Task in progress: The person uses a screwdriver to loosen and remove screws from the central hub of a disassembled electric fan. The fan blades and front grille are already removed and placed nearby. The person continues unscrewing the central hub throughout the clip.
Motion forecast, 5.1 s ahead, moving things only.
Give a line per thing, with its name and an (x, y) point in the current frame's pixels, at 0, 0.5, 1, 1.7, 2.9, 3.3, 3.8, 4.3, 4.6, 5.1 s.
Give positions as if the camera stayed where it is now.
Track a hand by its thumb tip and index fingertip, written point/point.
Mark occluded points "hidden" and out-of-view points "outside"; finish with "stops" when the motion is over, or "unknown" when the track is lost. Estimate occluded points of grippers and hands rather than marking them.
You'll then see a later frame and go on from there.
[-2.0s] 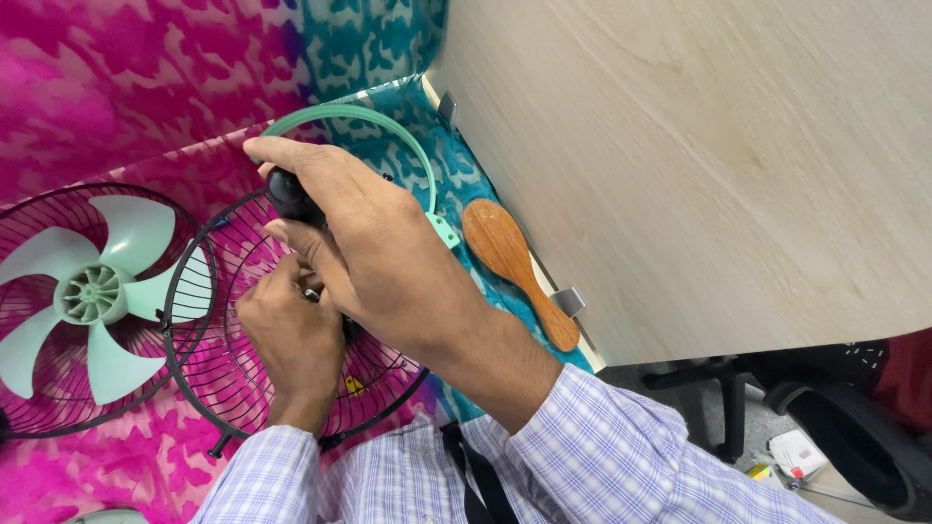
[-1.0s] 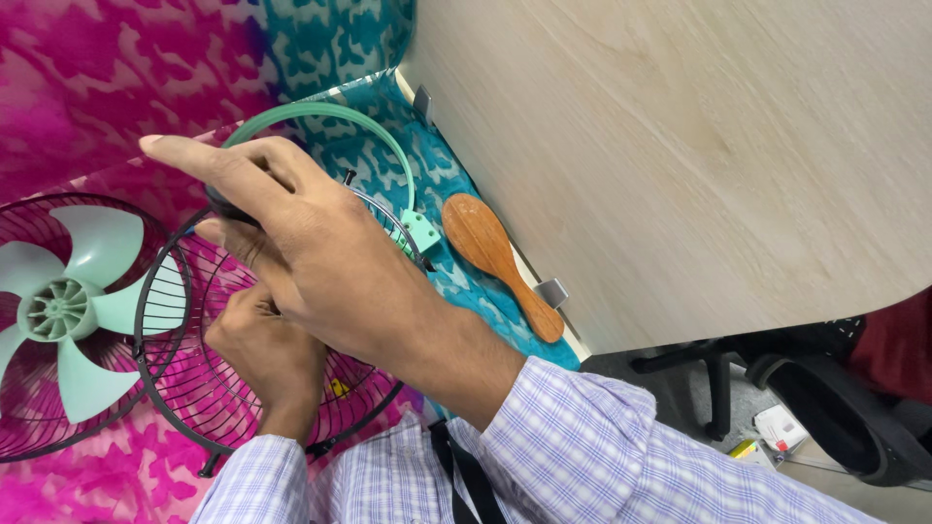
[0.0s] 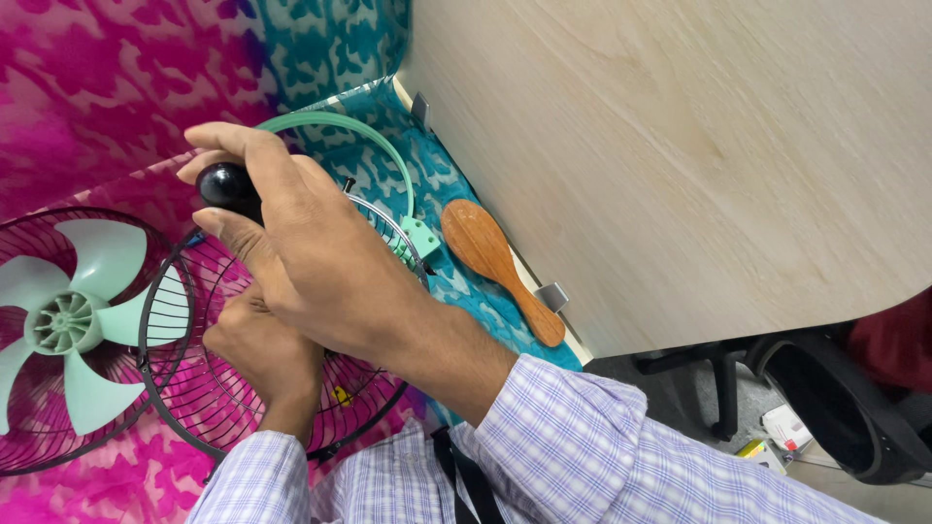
black-handled screwdriver: (237, 198) (208, 207) (217, 201) (251, 207) (214, 217) (215, 224) (240, 224) (243, 212) (251, 209) (258, 188)
left hand: (306, 276)/(301, 298) (325, 281)/(311, 290) (306, 265)/(293, 291) (325, 279)/(314, 289) (322, 262)/(298, 276) (321, 255)/(298, 260) (324, 262)/(315, 276) (317, 267)/(311, 282) (321, 266)/(310, 270) (310, 264)/(305, 267)
right hand: (191, 224)/(194, 146) (215, 241)/(158, 180) (193, 239)/(157, 169) (202, 234)/(213, 196) (184, 249)/(147, 177) (181, 250)/(154, 199) (177, 262)/(153, 201) (198, 244)/(186, 191) (250, 232)/(180, 189) (208, 216)/(191, 121)

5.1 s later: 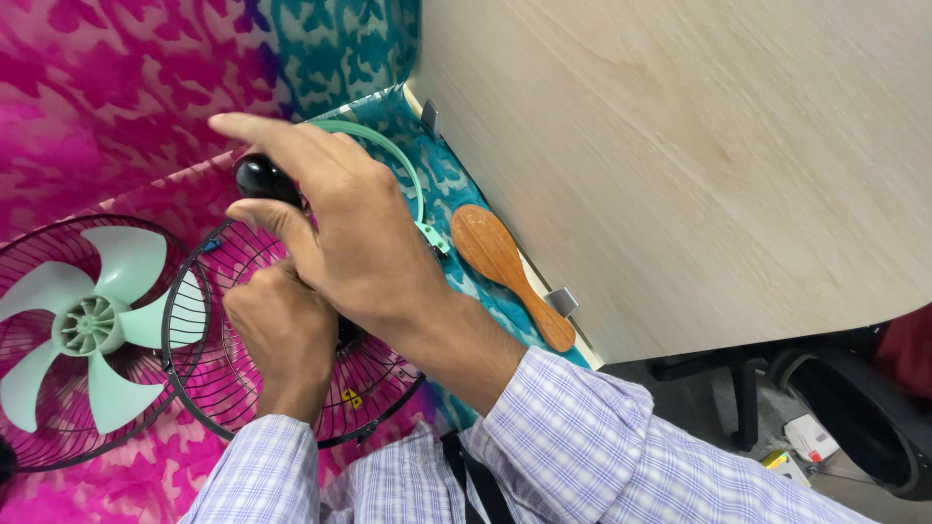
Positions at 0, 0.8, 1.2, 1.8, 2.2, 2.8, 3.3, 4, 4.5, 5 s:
black-handled screwdriver: (277, 186) (297, 187) (278, 167) (257, 208) (273, 191) (261, 178) (276, 216) (275, 198) (274, 185) (245, 195)
left hand: (320, 264)/(315, 268) (332, 273)/(313, 266) (329, 272)/(319, 270) (330, 276)/(320, 271) (334, 274)/(322, 273) (331, 278)/(308, 252) (324, 260)/(315, 271) (338, 279)/(337, 250) (312, 313)/(343, 274) (311, 278)/(303, 278)
right hand: (229, 213)/(214, 122) (228, 209)/(246, 146) (248, 186)/(227, 120) (257, 210)/(198, 170) (222, 215)/(213, 149) (229, 195)/(207, 149) (195, 229)/(198, 176) (214, 174)/(288, 129) (218, 203)/(213, 129) (233, 209)/(172, 154)

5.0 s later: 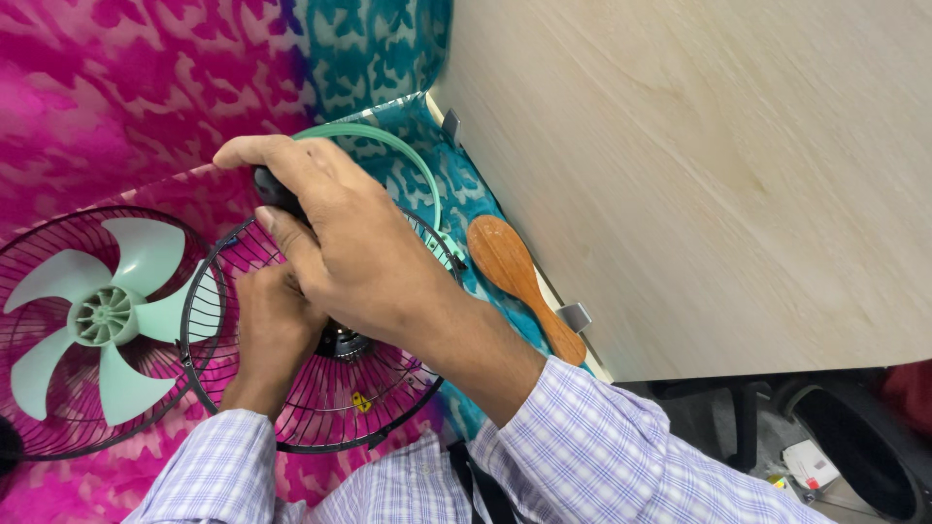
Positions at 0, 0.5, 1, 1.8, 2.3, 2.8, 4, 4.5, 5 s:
black-handled screwdriver: (282, 198) (299, 182) (305, 207) (285, 187) (288, 191) (274, 186) (280, 215) (291, 177) (270, 179)
left hand: (332, 282)/(324, 282) (342, 285)/(334, 262) (354, 287)/(352, 269) (324, 287)/(323, 266) (333, 283)/(335, 261) (340, 279)/(329, 260) (343, 277)/(327, 259) (333, 285)/(345, 263) (324, 281)/(327, 262)
right hand: (270, 211)/(220, 156) (289, 187)/(228, 129) (273, 191)/(209, 161) (230, 192)/(217, 126) (264, 161)/(250, 133) (254, 184)/(231, 128) (249, 190)/(208, 150) (245, 197)/(243, 168) (208, 202)/(217, 146)

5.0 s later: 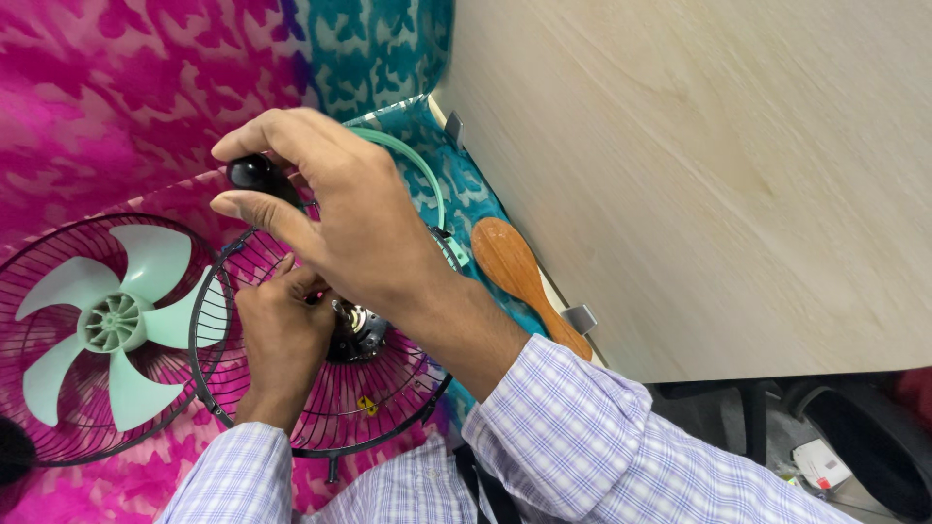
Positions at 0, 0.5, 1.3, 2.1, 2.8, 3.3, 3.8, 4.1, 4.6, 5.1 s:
black-handled screwdriver: (277, 186) (293, 207) (294, 206) (278, 181) (263, 204) (251, 197) (244, 212) (273, 194) (222, 220) (255, 210)
left hand: (330, 288)/(333, 269) (342, 283)/(351, 269) (347, 275)/(329, 270) (337, 287)/(327, 273) (313, 291)/(308, 276) (324, 293)/(309, 298) (317, 282)/(298, 291) (325, 284)/(309, 272) (316, 265)/(301, 264) (336, 295)/(328, 282)
right hand: (218, 208)/(227, 156) (256, 182)/(206, 153) (250, 182)/(224, 119) (228, 195)/(220, 103) (228, 221)/(207, 163) (220, 222)/(195, 144) (272, 231)/(193, 175) (239, 222)/(215, 162) (171, 251)/(143, 173) (254, 208)/(163, 170)

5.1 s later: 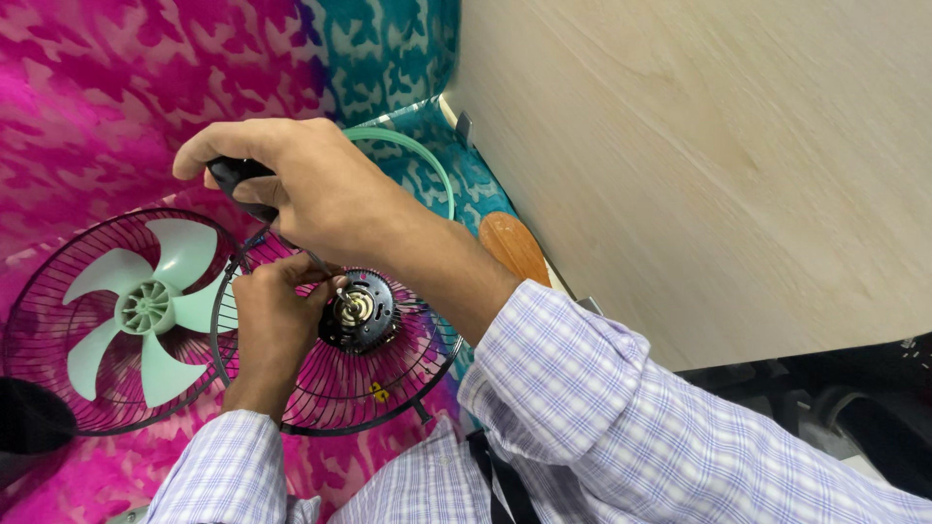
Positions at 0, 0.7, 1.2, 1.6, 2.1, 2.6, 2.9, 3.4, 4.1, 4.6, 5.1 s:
black-handled screwdriver: (255, 196) (255, 182) (245, 189) (252, 189) (393, 149) (409, 174) (384, 234) (369, 249) (362, 245) (355, 257) (354, 256)
left hand: (340, 283)/(333, 271) (336, 277)/(328, 268) (318, 267)/(307, 281) (319, 276)/(302, 263) (292, 235)/(281, 230) (301, 256)/(300, 240) (349, 332)/(346, 291) (356, 332)/(347, 304) (380, 329)/(371, 310) (370, 327)/(365, 320) (373, 322)/(366, 320)
right hand: (254, 196)/(167, 158) (200, 217)/(180, 153) (214, 214)/(203, 146) (249, 203)/(203, 143) (393, 127)/(416, 99) (421, 156)/(444, 141) (384, 220)/(402, 193) (353, 256)/(367, 216) (339, 265)/(350, 221) (327, 286)/(336, 239) (324, 284)/(339, 232)

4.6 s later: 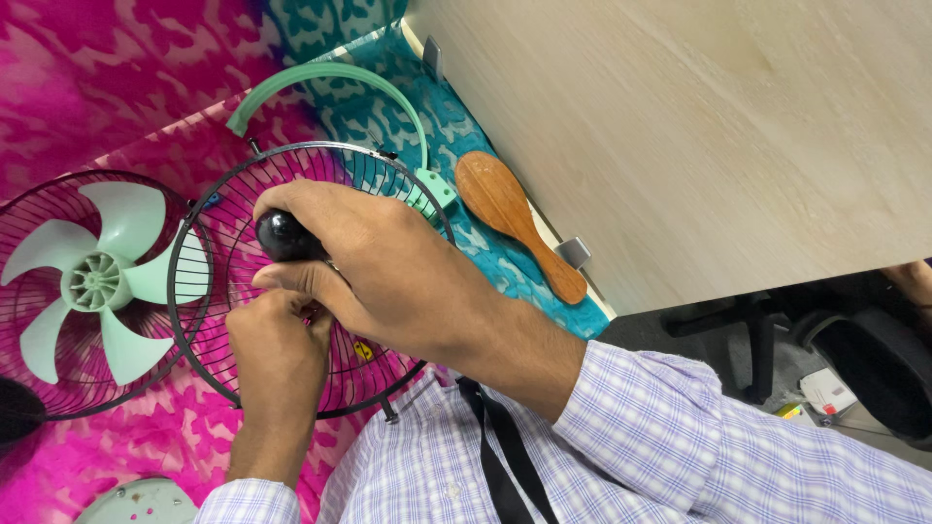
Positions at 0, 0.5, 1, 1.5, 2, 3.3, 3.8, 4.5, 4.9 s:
black-handled screwdriver: (293, 242) (292, 242) (296, 241) (291, 240) (282, 234) (288, 249) (286, 240) (283, 232) (277, 252)
left hand: (326, 304)/(320, 297) (329, 298)/(321, 296) (342, 304)/(330, 295) (332, 298)/(322, 301) (338, 302)/(335, 287) (332, 287)/(331, 278) (343, 297)/(332, 289) (338, 293)/(324, 285) (317, 293)/(314, 296)
right hand: (260, 285)/(263, 220) (255, 284)/(265, 210) (263, 284)/(273, 213) (257, 285)/(264, 208) (264, 271)/(250, 209) (244, 276)/(207, 208) (247, 271)/(251, 219) (265, 271)/(220, 185) (226, 278)/(185, 214)

